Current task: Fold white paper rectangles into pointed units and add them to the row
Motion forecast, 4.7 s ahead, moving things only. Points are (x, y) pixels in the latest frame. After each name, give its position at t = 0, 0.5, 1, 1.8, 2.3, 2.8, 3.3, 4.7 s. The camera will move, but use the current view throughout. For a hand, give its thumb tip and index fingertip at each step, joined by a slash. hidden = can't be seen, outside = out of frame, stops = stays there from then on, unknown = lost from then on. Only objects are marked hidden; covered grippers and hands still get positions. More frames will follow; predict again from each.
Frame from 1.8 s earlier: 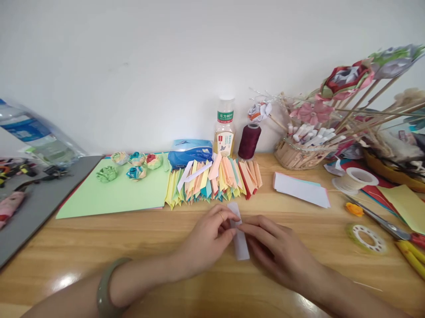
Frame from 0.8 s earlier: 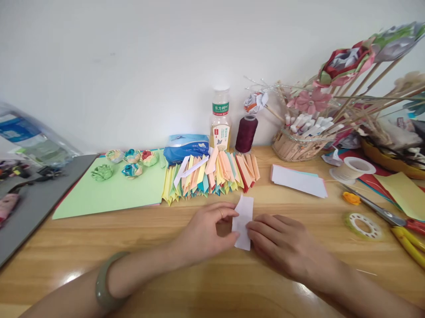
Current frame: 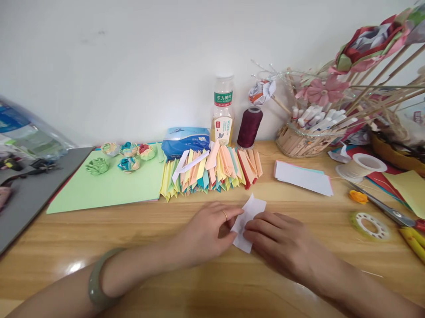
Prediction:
white paper rectangle: (246, 223) (245, 219) (244, 220) (242, 220) (242, 221) (243, 221) (245, 223) (254, 226)
left hand: (235, 232)/(247, 212) (231, 228)/(234, 232) (227, 232)/(236, 233) (227, 262)/(237, 241) (228, 263)/(235, 244) (225, 264)/(236, 244) (233, 245)/(237, 236) (225, 246)/(237, 230)
right hand: (254, 239)/(244, 240) (252, 239)/(247, 243) (245, 233)/(241, 238) (244, 228)/(246, 237) (246, 229)/(247, 239) (251, 229)/(245, 235) (260, 241)/(243, 242) (267, 249)/(244, 248)

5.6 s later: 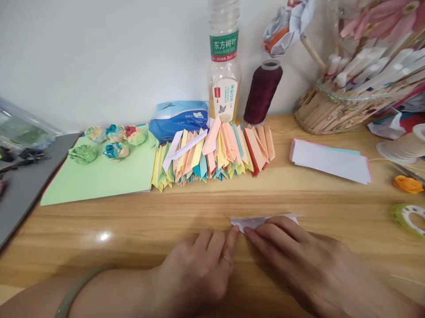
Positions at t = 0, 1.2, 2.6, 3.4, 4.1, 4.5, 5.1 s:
white paper rectangle: (259, 222) (259, 224) (281, 251) (279, 251) (279, 251) (278, 247) (265, 216)
left hand: (228, 247)/(237, 227) (227, 244)/(234, 226) (256, 219)/(252, 215) (254, 221)/(253, 217) (253, 220)/(256, 214) (250, 218)/(257, 213) (260, 257)/(262, 244)
right hand: (285, 252)/(248, 235) (282, 260)/(256, 249) (289, 221)/(268, 215) (291, 229)/(271, 226) (283, 221)/(270, 220) unknown

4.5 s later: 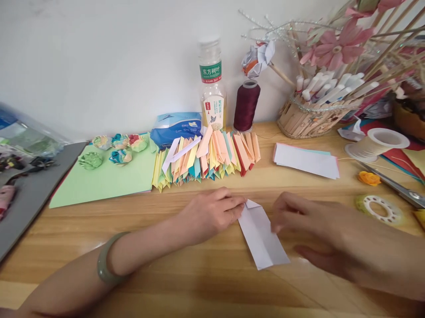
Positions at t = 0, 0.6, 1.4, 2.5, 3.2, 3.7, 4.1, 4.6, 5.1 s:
white paper rectangle: (261, 234) (249, 208) (245, 205) (245, 203) (254, 221) (268, 232) (254, 228) stops
left hand: (238, 211)/(244, 206) (243, 239)/(247, 231) (241, 253)/(243, 249) (244, 242)/(252, 230) (238, 217)/(235, 216) (241, 220)/(248, 218) (239, 209)/(242, 207) (240, 209)/(244, 203) (236, 208)/(245, 205)

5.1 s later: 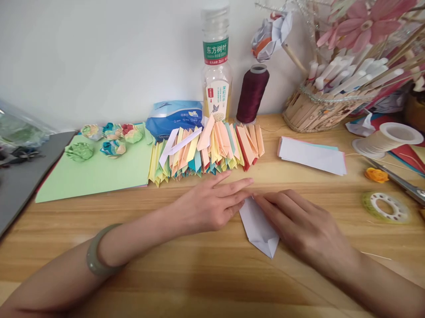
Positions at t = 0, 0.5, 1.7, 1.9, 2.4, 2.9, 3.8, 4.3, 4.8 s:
white paper rectangle: (259, 226) (259, 225) (261, 226) (264, 211) (256, 210) (252, 205) (250, 200) stops
left hand: (240, 205)/(248, 201) (241, 204)/(246, 200) (237, 204)/(247, 204) (236, 206)/(240, 204) (238, 210)/(239, 212) (242, 215)/(242, 212) (236, 206)/(234, 213) (231, 204)/(231, 208) (232, 203)/(231, 209)
right hand: (275, 211)/(255, 200) (270, 212)/(255, 205) (288, 207)/(273, 214) (303, 201)/(291, 211) (287, 213)/(281, 218) (284, 208)/(270, 209) (271, 201)/(270, 208) (268, 199)/(271, 207) (264, 200)/(271, 208)

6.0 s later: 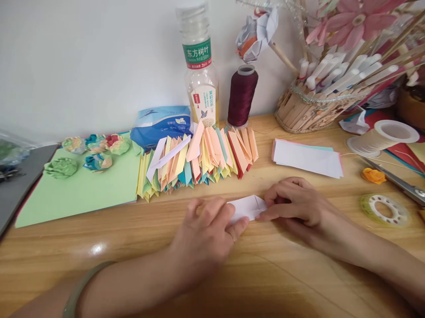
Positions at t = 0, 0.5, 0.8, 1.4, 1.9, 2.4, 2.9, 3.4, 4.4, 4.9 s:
white paper rectangle: (244, 208) (245, 210) (244, 212) (257, 236) (251, 216) (248, 212) (249, 211) (247, 208) stops
left hand: (239, 224)/(248, 218) (222, 234)/(231, 228) (220, 225)/(227, 228) (239, 235)/(243, 209) (245, 242)/(244, 228) (235, 222)/(237, 214) (234, 220)/(234, 223) (240, 218)/(238, 221) (238, 229)/(248, 211) (228, 232)/(243, 214)
right hand: (272, 211)/(256, 221) (278, 213)/(259, 222) (283, 210)/(268, 223) (285, 247)/(255, 248) (264, 221)/(255, 211) (271, 219)/(256, 209) (275, 212)/(264, 212) (271, 208)/(262, 211) (266, 201)/(265, 209) (266, 200)/(265, 206)

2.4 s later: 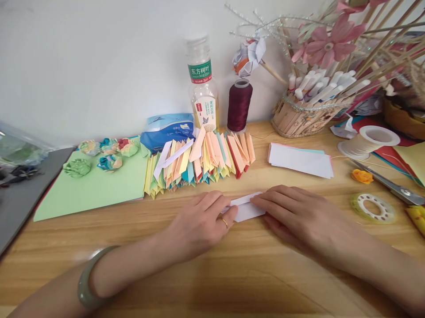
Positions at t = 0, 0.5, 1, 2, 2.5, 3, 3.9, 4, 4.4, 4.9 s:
left hand: (232, 216)/(234, 209) (231, 214)/(232, 218) (236, 212)/(235, 215) (234, 221)/(244, 206) (226, 225)/(240, 210) (225, 224)/(237, 211) (227, 233)/(236, 213) stops
right hand: (266, 214)/(252, 205) (269, 207)/(259, 208) (265, 203)/(257, 207) (261, 198)/(260, 205) (261, 197)/(260, 203) (265, 195)/(266, 195) (257, 196)/(262, 205) stops

